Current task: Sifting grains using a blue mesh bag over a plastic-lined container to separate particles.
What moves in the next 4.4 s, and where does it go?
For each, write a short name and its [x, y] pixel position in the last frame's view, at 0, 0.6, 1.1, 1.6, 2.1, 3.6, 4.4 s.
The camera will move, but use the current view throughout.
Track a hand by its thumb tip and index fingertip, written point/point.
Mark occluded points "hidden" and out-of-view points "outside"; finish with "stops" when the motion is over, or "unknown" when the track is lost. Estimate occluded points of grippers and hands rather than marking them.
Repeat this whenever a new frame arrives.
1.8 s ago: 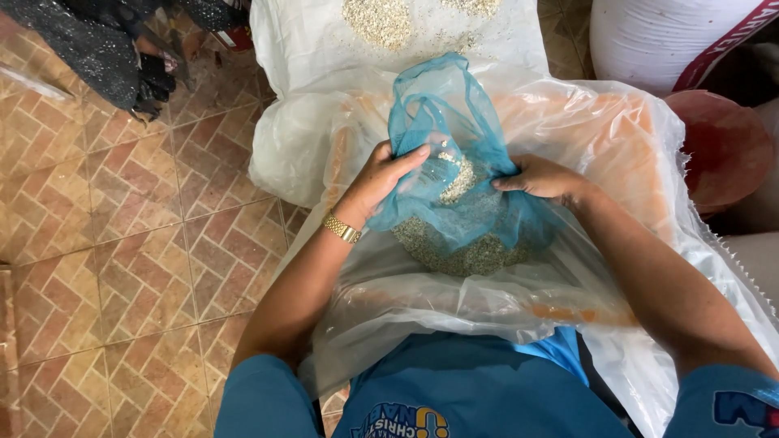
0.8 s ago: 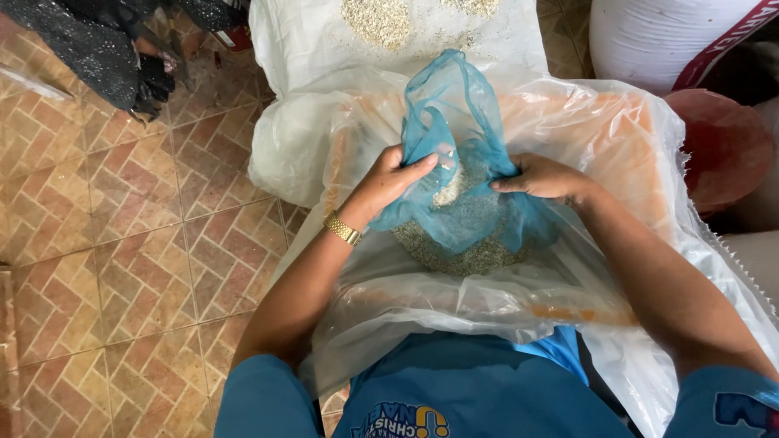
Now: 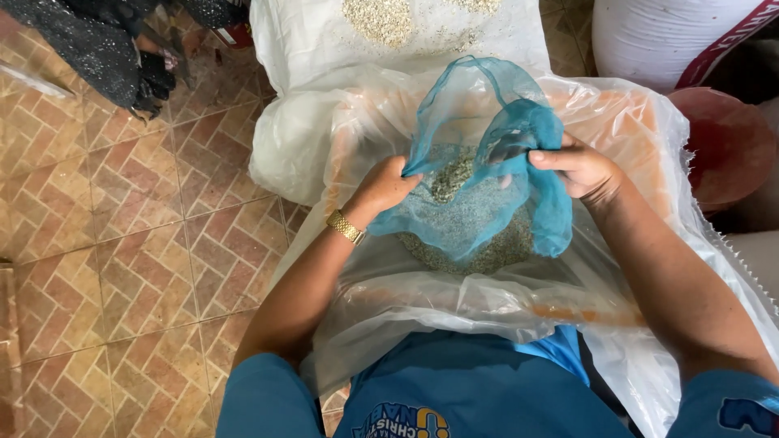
blue mesh bag with grains: [480, 163] [458, 170] [462, 166] [461, 166] [475, 163] [473, 158] [450, 166]
left hand: [420, 170]/[403, 179] [436, 162]/[443, 154] [434, 159]/[432, 171] [431, 173]/[417, 187] [422, 182]/[404, 188] [414, 165]/[395, 172] [432, 139]/[421, 158]
right hand: [516, 158]/[499, 135] [491, 186]/[488, 180] [494, 178]/[487, 168] [506, 174]/[505, 166] [528, 156]/[505, 153] [533, 156]/[510, 150] [492, 187]/[487, 180]

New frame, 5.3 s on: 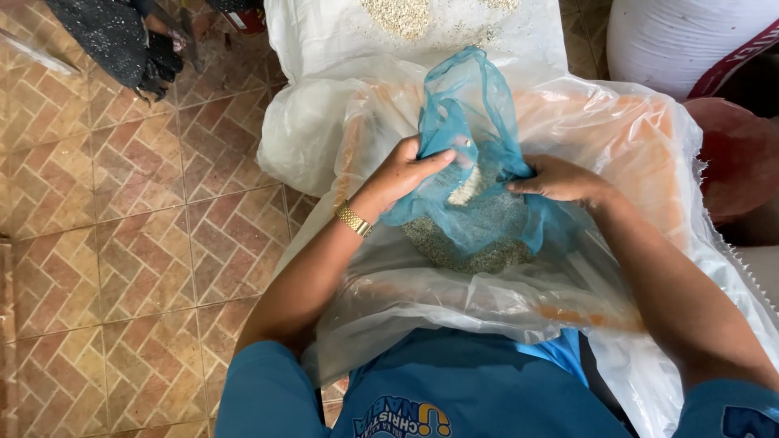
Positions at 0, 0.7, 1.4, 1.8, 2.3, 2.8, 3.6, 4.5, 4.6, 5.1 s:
blue mesh bag with grains: [472, 161] [487, 156] [471, 161] [470, 158] [502, 160] [473, 161] [487, 155] [474, 162] [471, 162] [469, 157]
left hand: [460, 150]/[463, 152] [437, 161]/[426, 172] [460, 144]/[453, 153] [456, 139]/[460, 135] [426, 169]/[421, 176] [459, 145]/[457, 153] [443, 155]/[431, 167] [453, 150]/[445, 156] [468, 144]/[458, 149] [465, 135]/[445, 150]
right hand: [503, 185]/[500, 178] [527, 173]/[521, 156] [505, 189]/[498, 177] [505, 180]/[501, 170] [544, 158]/[538, 133] [507, 188]/[501, 177] [532, 171]/[525, 156] [514, 181]/[509, 172] [511, 185]/[512, 179] [512, 183]/[503, 166]

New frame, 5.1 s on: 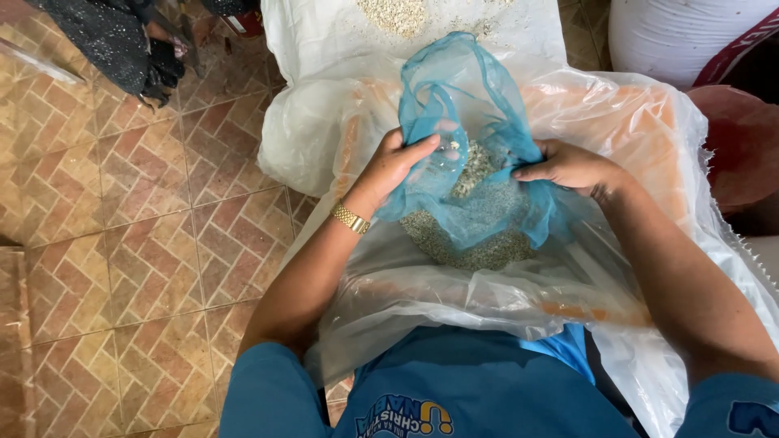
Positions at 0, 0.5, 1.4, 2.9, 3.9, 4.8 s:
blue mesh bag with grains: [465, 153] [489, 146] [471, 152] [459, 134] [472, 140] [483, 111]
left hand: [457, 131]/[438, 147] [432, 165]/[422, 175] [437, 138]/[431, 149] [429, 96]/[429, 101] [445, 133]/[435, 147] [445, 91]/[441, 108]
right hand: [511, 178]/[502, 161] [538, 147]/[534, 115] [512, 164]/[507, 150] [519, 160]/[516, 145] [518, 158]/[510, 138] [538, 131]/[536, 119]

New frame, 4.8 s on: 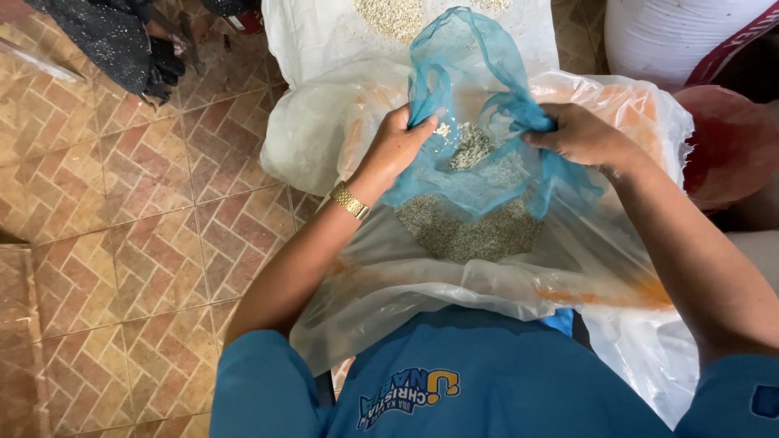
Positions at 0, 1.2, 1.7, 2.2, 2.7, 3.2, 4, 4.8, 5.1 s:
blue mesh bag with grains: [475, 127] [486, 142] [474, 146] [473, 149] [479, 147] [482, 148] [489, 152] stops
left hand: [441, 113]/[437, 128] [433, 158]/[437, 141] [421, 146]/[414, 137] [429, 151]/[423, 160] [436, 156]/[425, 160] [435, 154]/[430, 156] [439, 156]/[435, 155] [436, 156]/[429, 151] [432, 156]/[426, 149]
right hand: [526, 143]/[524, 131] [517, 158]/[524, 149] [514, 172]/[521, 165] [486, 155]/[480, 140] [466, 172]/[460, 164] [479, 159]/[477, 152] [472, 161]/[481, 158] [474, 162]/[475, 157] [457, 184]/[459, 173]

